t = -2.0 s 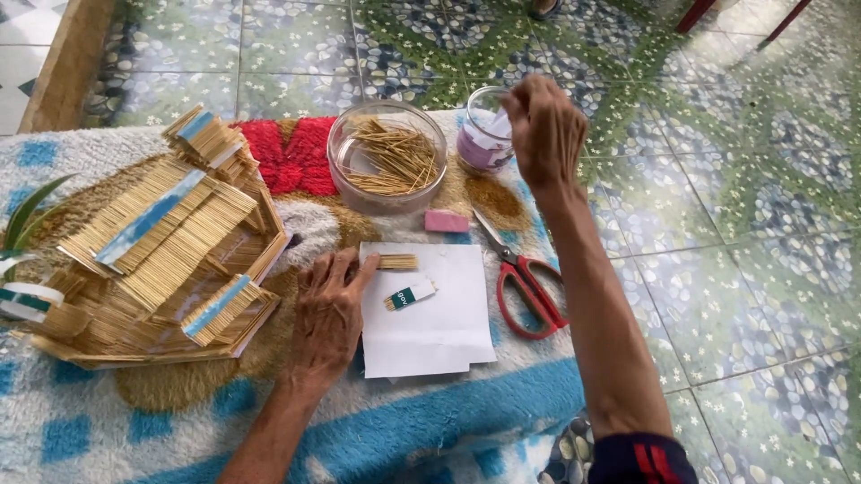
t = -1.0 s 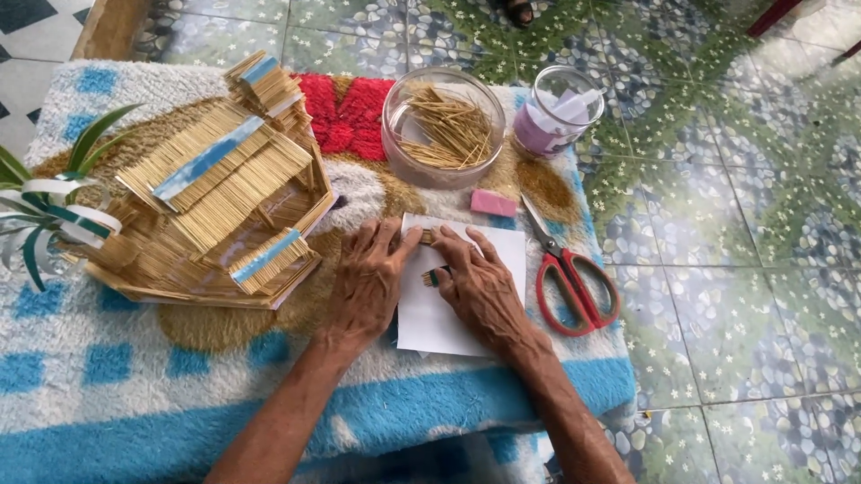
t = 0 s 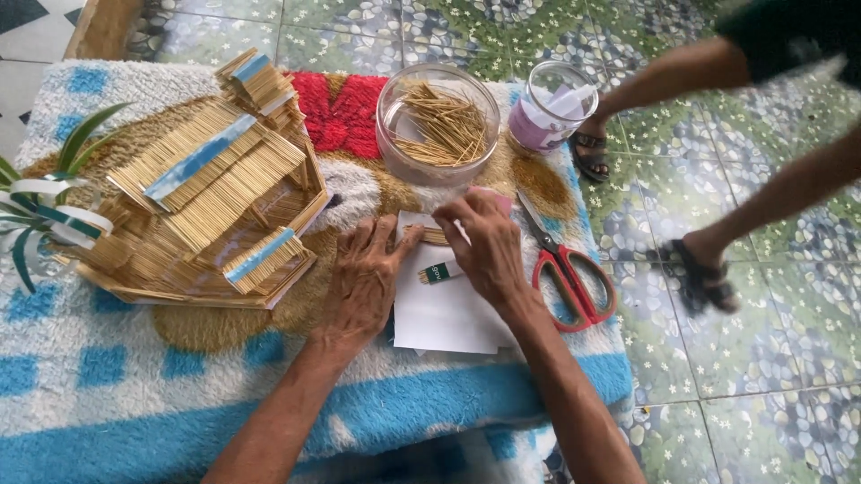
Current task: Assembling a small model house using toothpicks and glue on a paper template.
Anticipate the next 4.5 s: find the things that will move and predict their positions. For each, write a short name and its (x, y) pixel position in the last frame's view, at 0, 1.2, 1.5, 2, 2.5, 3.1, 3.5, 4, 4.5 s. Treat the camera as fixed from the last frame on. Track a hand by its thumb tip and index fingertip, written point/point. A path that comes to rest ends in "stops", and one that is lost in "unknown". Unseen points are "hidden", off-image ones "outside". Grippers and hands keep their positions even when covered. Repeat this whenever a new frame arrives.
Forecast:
pink eraser: (498, 200) (498, 200) (498, 200) (498, 200) (498, 200) (498, 200) (491, 200) (524, 165) (518, 165)
right hand: (443, 222)/(440, 217) (430, 214)/(437, 217) (461, 189)/(469, 188) (582, 72)/(571, 69) (478, 234)/(462, 226) (490, 232)/(494, 233) (491, 212)/(495, 192) (522, 182)/(532, 166) (513, 180)/(521, 168)

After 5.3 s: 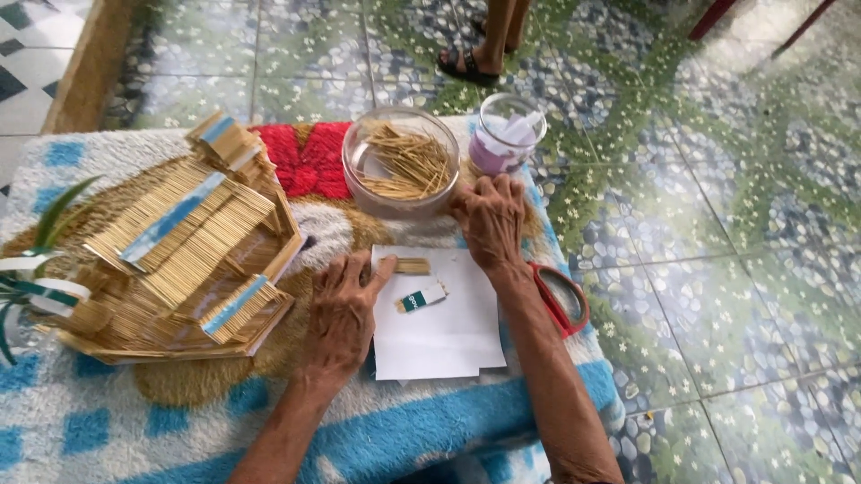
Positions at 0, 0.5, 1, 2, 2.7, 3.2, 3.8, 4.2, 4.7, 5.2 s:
left hand: (371, 288)/(392, 265) (369, 290)/(394, 264) (372, 283)/(391, 262) (373, 287)/(391, 263) (367, 290)/(389, 266) (364, 283)/(383, 260) (364, 279)/(380, 261) (365, 280)/(380, 261) (383, 279)/(391, 262) (392, 288)/(400, 268)
right hand: (454, 216)/(460, 210) (483, 176)/(488, 183) (459, 197)/(472, 185) (410, 291)/(415, 286) (402, 298)/(414, 296) stops

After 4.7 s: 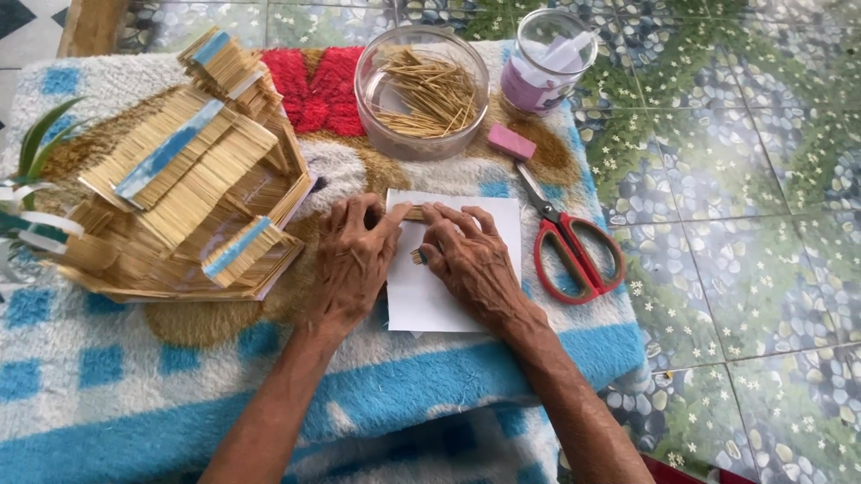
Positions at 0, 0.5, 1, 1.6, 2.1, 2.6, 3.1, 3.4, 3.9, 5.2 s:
left hand: (395, 225)/(404, 206) (404, 235)/(414, 213) (421, 239)/(414, 208) (418, 236)/(412, 215) (406, 235)/(411, 220) (395, 234)/(411, 213) (397, 233)/(414, 210) (397, 234)/(413, 212) (399, 231)/(415, 217) (409, 225)/(413, 204)
right hand: (418, 245)/(431, 246) (419, 244)/(432, 245) (420, 237)/(428, 241) (418, 228)/(427, 240) (439, 208)/(433, 226) (437, 212)/(440, 202) (433, 216)/(436, 205) (434, 215)/(436, 206) (436, 215)/(437, 209) (432, 224)/(420, 210)

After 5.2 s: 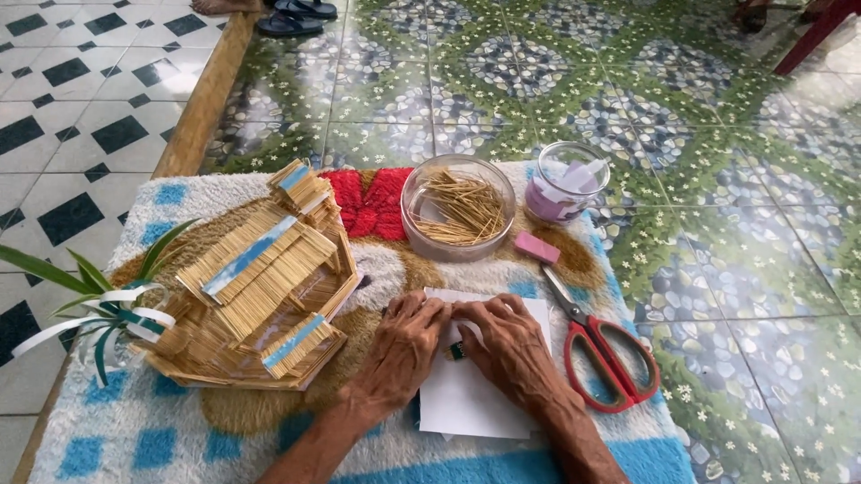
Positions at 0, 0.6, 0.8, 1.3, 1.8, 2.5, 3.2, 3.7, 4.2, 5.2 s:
right hand: (465, 324)/(455, 311) (469, 323)/(462, 320) (470, 323)/(461, 316) (460, 324)/(464, 328) (494, 314)/(479, 304) (460, 318)/(457, 313) (458, 316)/(463, 307) (462, 310)/(466, 304) (481, 310)/(461, 288) (479, 352)/(462, 296)

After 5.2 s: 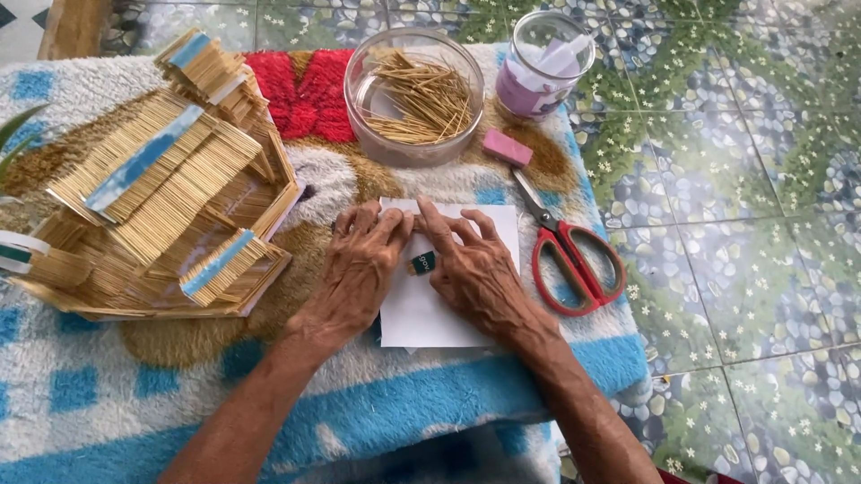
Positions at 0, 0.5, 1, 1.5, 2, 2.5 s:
left hand: (393, 245)/(408, 219) (390, 248)/(408, 215) (386, 236)/(393, 221) (365, 229)/(381, 207) (379, 229)/(388, 224) (383, 235)/(397, 209)
right hand: (443, 262)/(423, 202) (432, 250)/(429, 221) (432, 243)/(429, 235) (433, 241)/(430, 232) (430, 246)/(433, 240) (434, 254)/(420, 214)

